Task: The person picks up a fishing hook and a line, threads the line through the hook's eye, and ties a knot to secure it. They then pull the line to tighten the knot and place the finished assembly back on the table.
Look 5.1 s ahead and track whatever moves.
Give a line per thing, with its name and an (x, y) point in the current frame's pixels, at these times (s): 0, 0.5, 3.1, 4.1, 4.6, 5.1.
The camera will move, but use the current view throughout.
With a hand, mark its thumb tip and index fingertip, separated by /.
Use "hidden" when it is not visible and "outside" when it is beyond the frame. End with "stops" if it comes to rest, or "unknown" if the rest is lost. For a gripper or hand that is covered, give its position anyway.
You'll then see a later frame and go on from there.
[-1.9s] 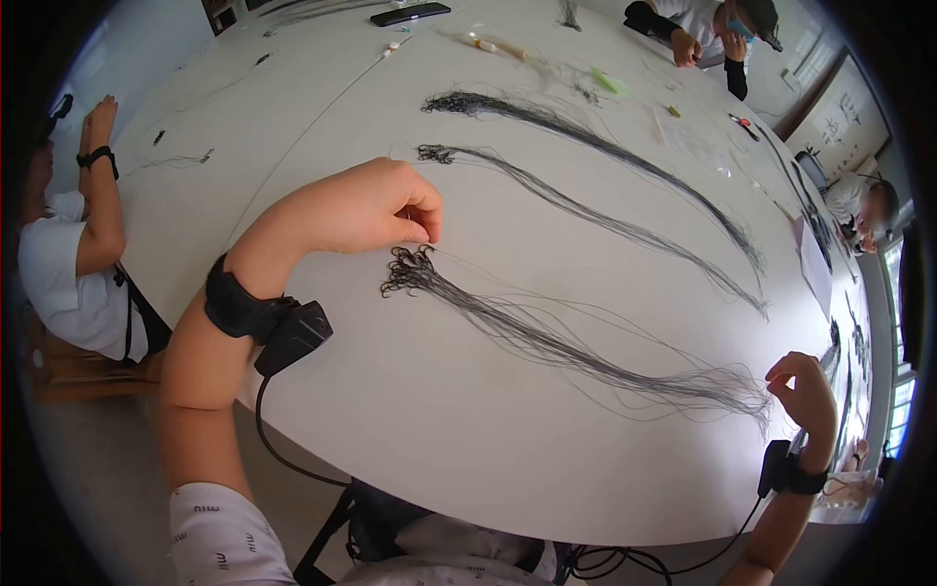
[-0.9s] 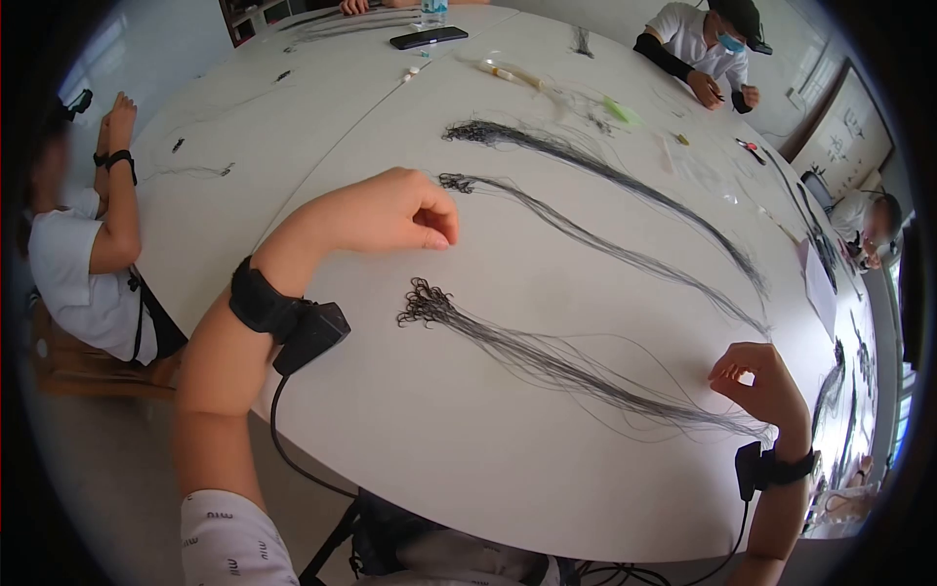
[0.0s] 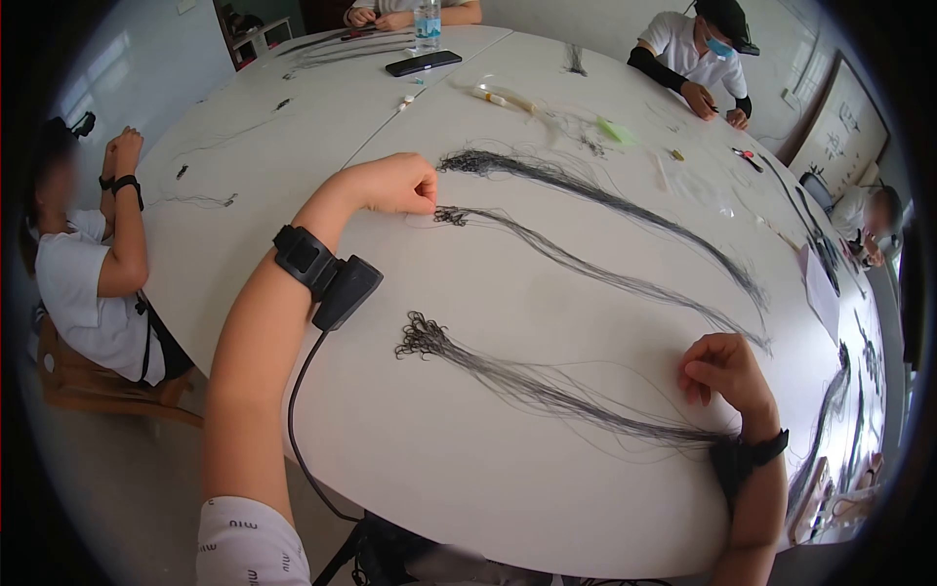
fishing hook with thin black line: hidden (434, 201) (433, 127) (642, 321) (537, 234) (543, 218)
left hand: (424, 211)/(420, 206) (420, 198)/(417, 192) (426, 132)/(419, 136) (629, 320)/(626, 318) (527, 224)/(523, 230) (517, 217)/(517, 219)
right hand: (686, 368)/(686, 371) (686, 366)/(686, 371) (686, 365)/(685, 370) (633, 409)/(605, 291) (781, 282)/(763, 319) (846, 287)/(835, 316)

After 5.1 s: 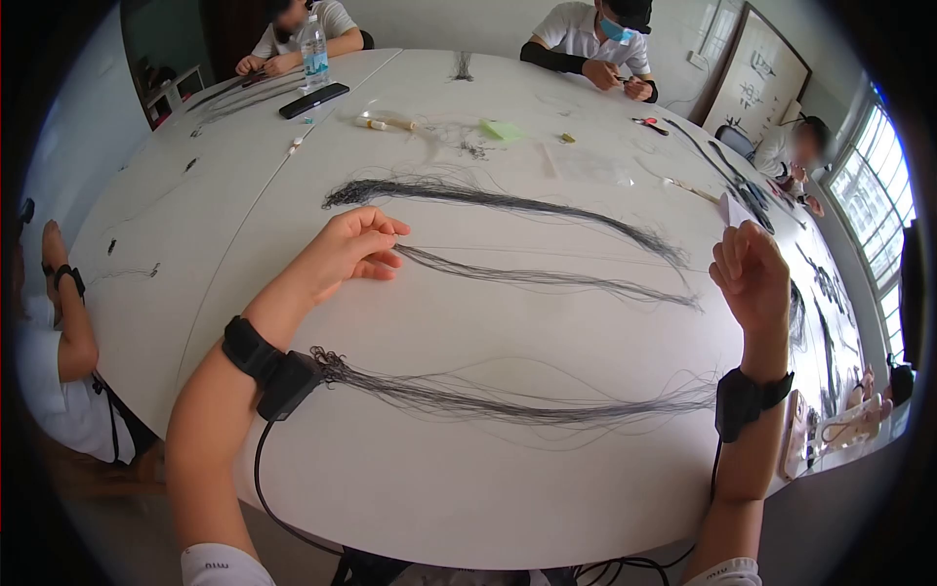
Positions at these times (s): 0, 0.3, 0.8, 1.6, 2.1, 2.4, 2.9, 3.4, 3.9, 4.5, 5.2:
fishing hook with thin black line: (401, 237) (397, 247) (390, 237) (449, 280) (485, 320) (481, 325) (483, 334) stops
left hand: (391, 239)/(391, 242) (389, 243)/(390, 244) (384, 230)/(385, 234) (437, 287)/(432, 287) (474, 323)/(476, 317) (474, 329)/(473, 322) (469, 343)/(469, 336) (471, 338)/(477, 326) (468, 345)/(474, 336) (470, 350)/(470, 346) (477, 340)/(471, 344)
right hand: (759, 224)/(753, 256) (645, 299)/(638, 276) (638, 293)/(643, 282) (682, 298)/(691, 295) (502, 353)/(481, 290) (496, 342)/(481, 329) (496, 336)/(492, 347) stops

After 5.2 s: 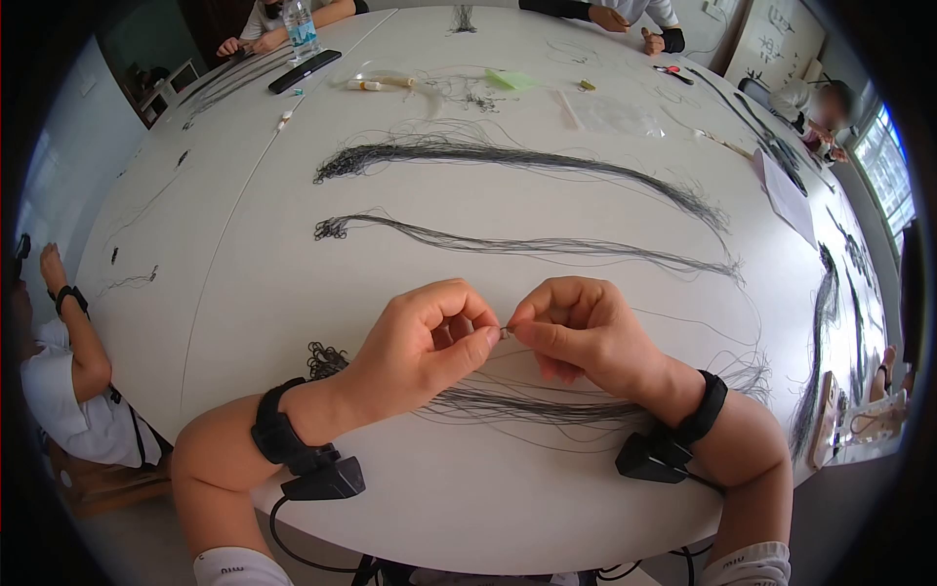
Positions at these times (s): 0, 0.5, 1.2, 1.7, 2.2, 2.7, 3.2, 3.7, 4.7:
left hand: (495, 335)/(488, 338) (495, 342)/(487, 347) (493, 349)/(496, 330) (489, 340)/(497, 332) (492, 342)/(487, 335) (480, 316)/(475, 314) (487, 334)/(478, 333) (490, 333)/(477, 341) (489, 323)/(486, 336)
right hand: (521, 323)/(519, 336) (520, 341)/(519, 339) (515, 330)/(522, 336) (515, 332)/(520, 340) stops

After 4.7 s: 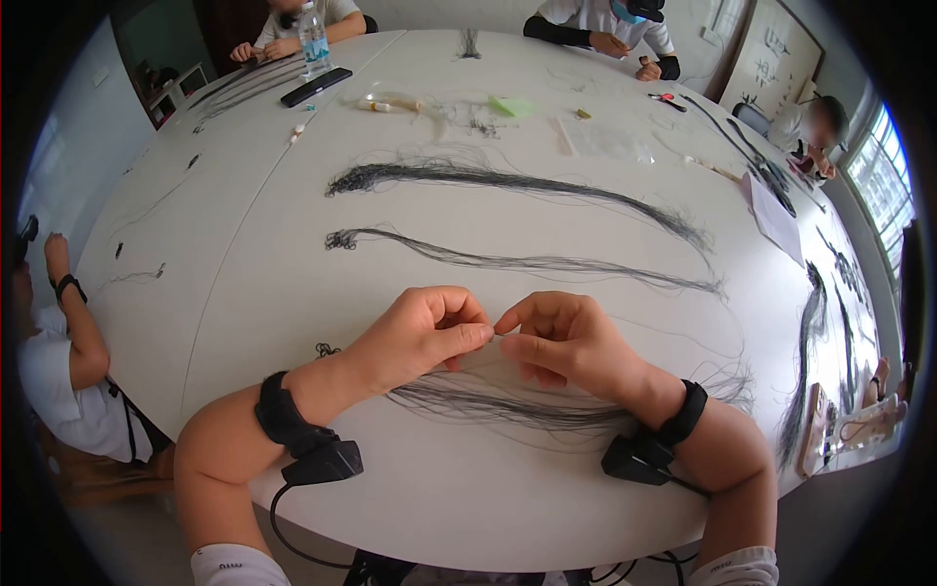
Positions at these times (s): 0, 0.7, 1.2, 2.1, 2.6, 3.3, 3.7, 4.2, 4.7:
fishing hook with thin black line: (495, 330) (499, 341) (496, 352) (492, 356) (490, 359) (491, 362) (492, 362) (493, 348) (450, 310)
left hand: (488, 327)/(485, 341) (494, 346)/(487, 349) (447, 339)/(453, 316) (264, 392)/(327, 239) (161, 336)/(265, 214) unknown
right hand: (506, 339)/(503, 337) (507, 342)/(508, 350) (507, 347)/(509, 354) (505, 349)/(505, 357) (504, 351)/(502, 356) (508, 358)/(501, 362) (508, 360)/(501, 363) (506, 348)/(504, 353) (544, 332)/(546, 332)

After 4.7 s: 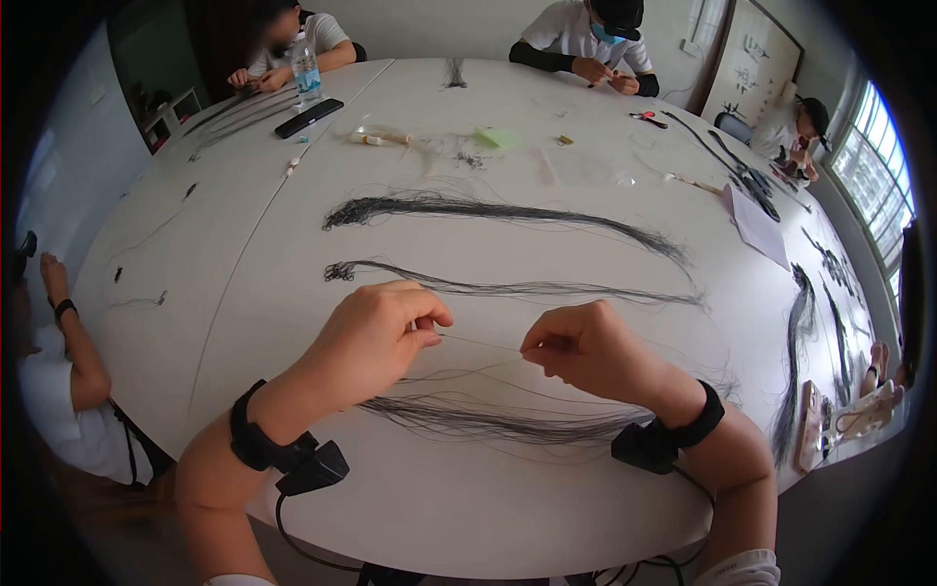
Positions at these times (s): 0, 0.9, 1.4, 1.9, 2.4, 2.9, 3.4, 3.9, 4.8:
fishing hook with thin black line: (444, 335) (453, 374) (377, 362) (346, 372) hidden hidden hidden hidden hidden
left hand: (434, 337)/(439, 325) (443, 369)/(440, 363) (371, 357)/(372, 351) (338, 365)/(341, 362) (363, 333)/(368, 307) (309, 191)/(298, 139) (453, 175)/(508, 130) (319, 188)/(319, 135) (301, 185)/(286, 144)
right hand: (531, 352)/(533, 352) (669, 320)/(669, 325) (693, 364)/(693, 362) (724, 371)/(719, 367) (643, 379)/(619, 366) (630, 405)/(593, 403) (631, 397)/(591, 382) stops

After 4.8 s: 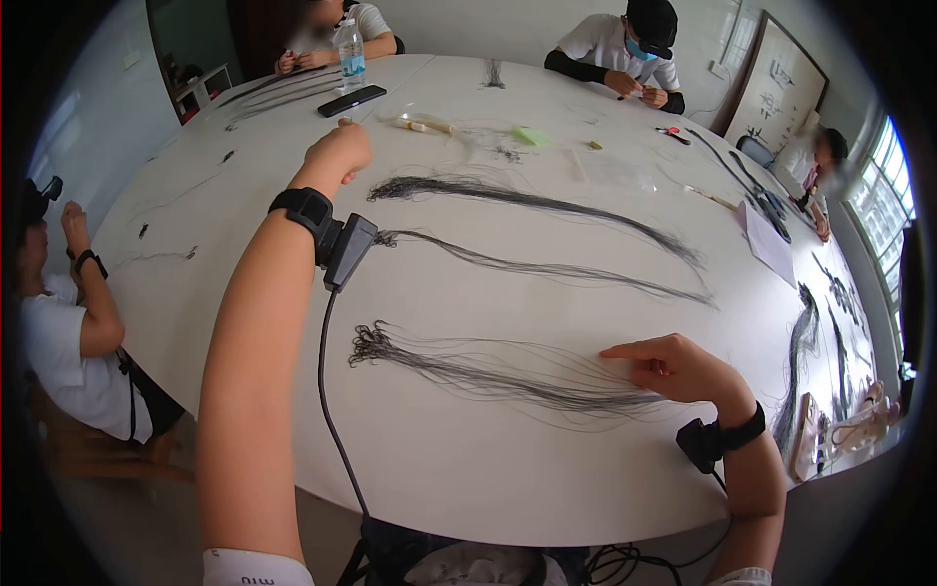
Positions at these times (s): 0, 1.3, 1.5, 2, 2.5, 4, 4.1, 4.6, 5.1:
left hand: (351, 156)/(339, 118) (390, 234)/(381, 233) (388, 236)/(380, 235) (382, 233)/(372, 234) (390, 241)/(379, 241) (367, 200)/(367, 201) (375, 211)/(371, 209) (384, 239)/(381, 239) (407, 241)/(404, 241)
right hand: (643, 375)/(607, 358) (640, 374)/(606, 355) (639, 375)/(605, 355) (638, 376)/(607, 357) (637, 378)/(607, 358) (639, 377)/(607, 359) (639, 377)/(607, 359) (643, 377)/(607, 356) (605, 340)/(589, 325)

